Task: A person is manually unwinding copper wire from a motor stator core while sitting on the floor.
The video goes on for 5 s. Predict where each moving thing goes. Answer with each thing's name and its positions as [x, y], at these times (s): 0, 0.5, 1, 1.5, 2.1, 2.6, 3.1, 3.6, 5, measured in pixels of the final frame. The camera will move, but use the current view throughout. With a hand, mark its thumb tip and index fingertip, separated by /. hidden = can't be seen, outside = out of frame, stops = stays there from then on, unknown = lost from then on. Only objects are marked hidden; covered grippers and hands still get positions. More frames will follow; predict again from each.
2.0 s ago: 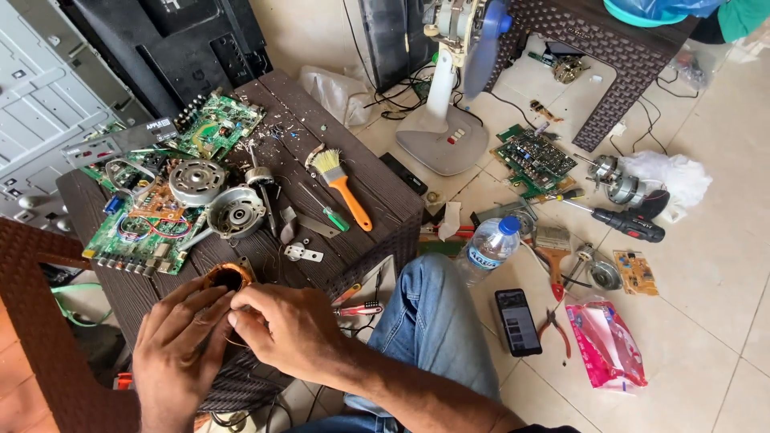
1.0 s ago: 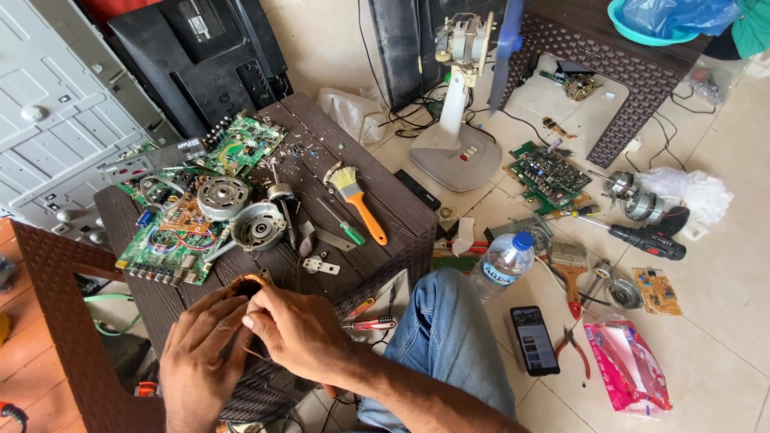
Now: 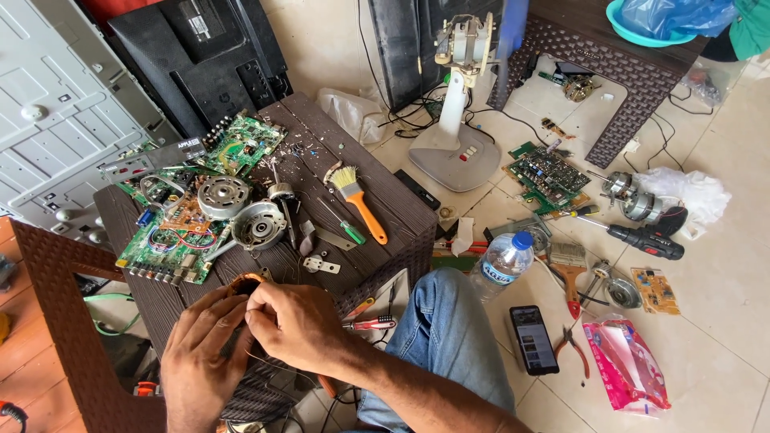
thin copper wire strand: [262, 358] [268, 348] [254, 338] [245, 363] [248, 340] [265, 339] [271, 318] [289, 312] [277, 311]
left hand: [251, 327]/[248, 309] [254, 327]/[250, 309] [249, 328]/[243, 313] [244, 356]/[239, 343] [235, 339]/[243, 340] [234, 332]/[246, 327] [255, 317]/[268, 317] [261, 316]/[265, 305] [267, 310]/[266, 306]
right hand: [255, 315]/[255, 314] [262, 335]/[264, 333] [266, 339]/[269, 334] [268, 327]/[272, 324] [262, 351]/[262, 343] [275, 330]/[277, 326] [278, 323]/[279, 330] [280, 315]/[278, 320] [284, 301]/[284, 307]

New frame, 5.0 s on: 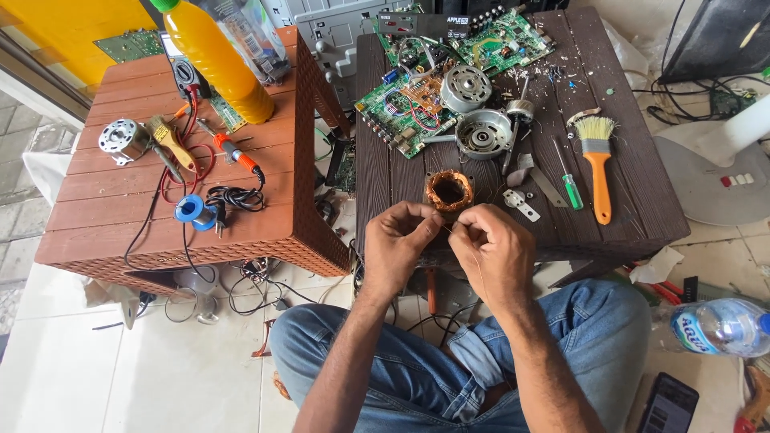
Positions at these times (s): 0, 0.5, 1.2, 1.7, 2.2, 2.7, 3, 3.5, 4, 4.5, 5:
thin copper wire strand: [448, 229] [438, 222] [438, 234] [444, 243] [433, 236] [430, 236] [430, 235] [428, 234] [434, 229] [445, 224] [446, 223]
left hand: [441, 222]/[439, 218] [430, 221]/[430, 220] [419, 227]/[415, 220] [416, 231]/[415, 226] [418, 228]/[418, 228] [416, 233]/[414, 228] [420, 238]/[417, 230] [419, 243]/[418, 230] [422, 233]/[423, 225] [443, 229]/[438, 224] [447, 231]/[443, 225]
right hand: [457, 223]/[457, 229] [437, 233]/[441, 222] [440, 234]/[449, 235] [443, 235]/[455, 235] [438, 238]/[449, 235] [444, 237]/[453, 235] [442, 230]/[449, 229] [439, 232]/[443, 226] [449, 230]/[452, 211] [451, 228]/[448, 218] [453, 223]/[450, 218]

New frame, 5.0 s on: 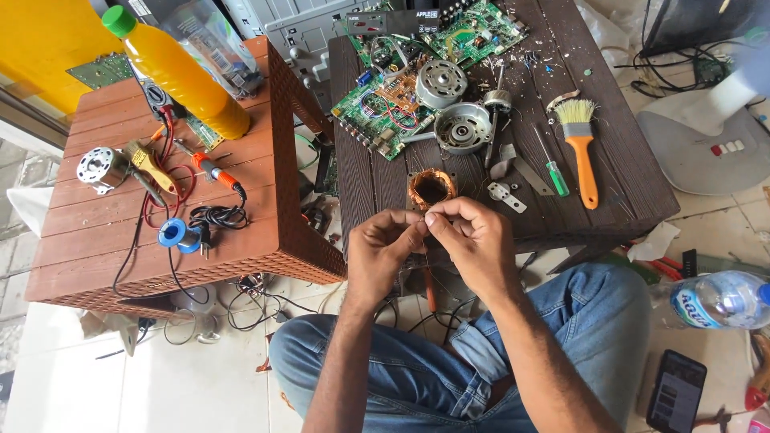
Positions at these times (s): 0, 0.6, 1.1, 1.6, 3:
left hand: [427, 228]/[423, 223] [423, 230]/[422, 225] [408, 235]/[407, 226] [414, 237]/[412, 231] [423, 224]/[422, 222]

